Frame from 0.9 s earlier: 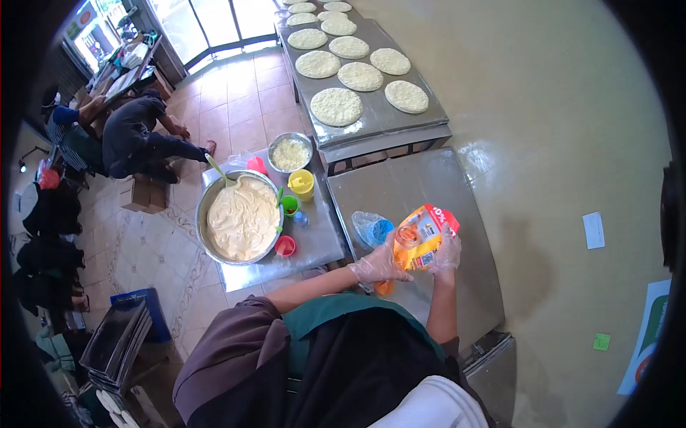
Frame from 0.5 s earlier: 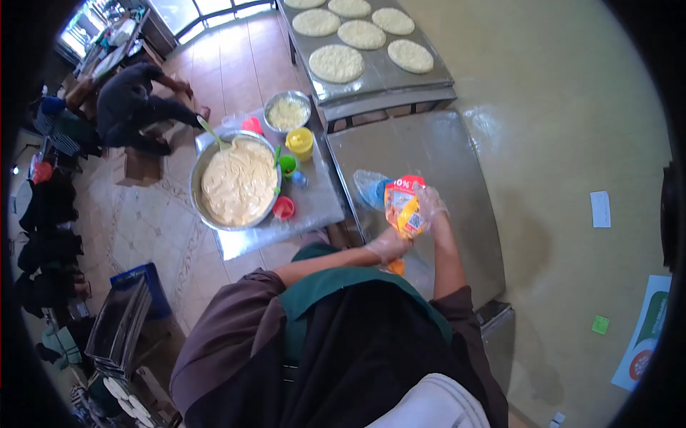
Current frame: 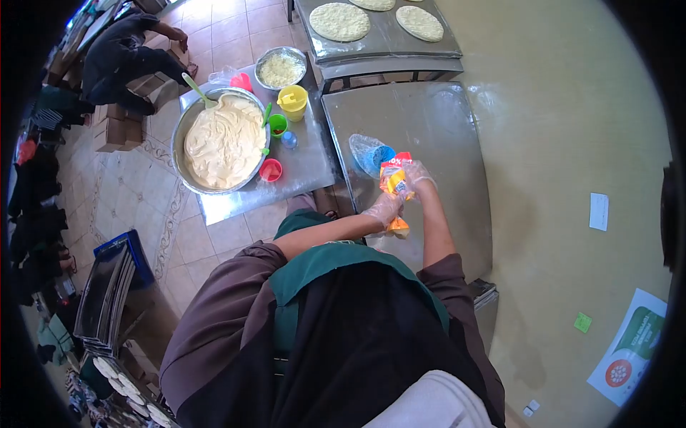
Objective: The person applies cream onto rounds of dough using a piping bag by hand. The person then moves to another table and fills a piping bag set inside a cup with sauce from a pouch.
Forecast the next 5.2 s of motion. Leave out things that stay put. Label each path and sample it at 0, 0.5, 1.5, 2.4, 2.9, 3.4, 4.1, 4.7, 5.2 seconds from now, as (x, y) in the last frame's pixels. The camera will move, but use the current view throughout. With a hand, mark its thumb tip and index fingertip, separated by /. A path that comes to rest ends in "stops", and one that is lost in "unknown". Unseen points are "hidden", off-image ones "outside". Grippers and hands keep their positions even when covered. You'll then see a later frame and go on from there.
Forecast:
orange and red sauce pouch: (396, 184) (394, 182) (399, 193) (393, 189) (391, 195) (401, 185) (442, 172) (460, 172) (459, 175)
left hand: (409, 194)/(404, 198) (401, 179)/(401, 186) (401, 162)/(403, 168) (397, 156)/(404, 164) (394, 162)/(394, 169) (400, 169)/(397, 175) (424, 151)/(417, 160) (444, 172)/(441, 169) (444, 177)/(437, 174)
right hand: (400, 165)/(403, 168) (395, 179)/(400, 165) (402, 160)/(404, 172) (398, 165)/(394, 175) (396, 172)/(392, 180) (409, 169)/(408, 173) (492, 164)/(481, 171) (413, 196)/(422, 182) (409, 190)/(423, 173)

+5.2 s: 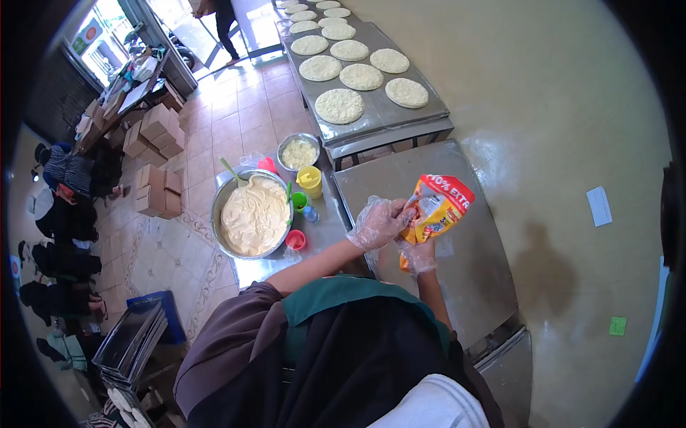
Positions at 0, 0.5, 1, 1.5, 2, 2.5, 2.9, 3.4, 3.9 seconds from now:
orange and red sauce pouch: (434, 212) (438, 217) (432, 230) (416, 218) (403, 222) (398, 235) (399, 242) (400, 248) (409, 240)
left hand: (413, 213)/(411, 214) (418, 224)/(417, 226) (428, 260)/(420, 253) (407, 239)/(406, 232) (404, 223)/(399, 219) (401, 217)/(405, 226) (396, 214)/(406, 224) (393, 219)/(400, 231) (402, 229)/(400, 233)
right hand: (397, 235)/(410, 219) (413, 243)/(419, 226) (406, 263)/(405, 247) (427, 220)/(430, 212) (415, 215)/(408, 222) (403, 219)/(407, 235) (400, 222)/(405, 237) (398, 227)/(403, 240) (419, 222)/(424, 237)

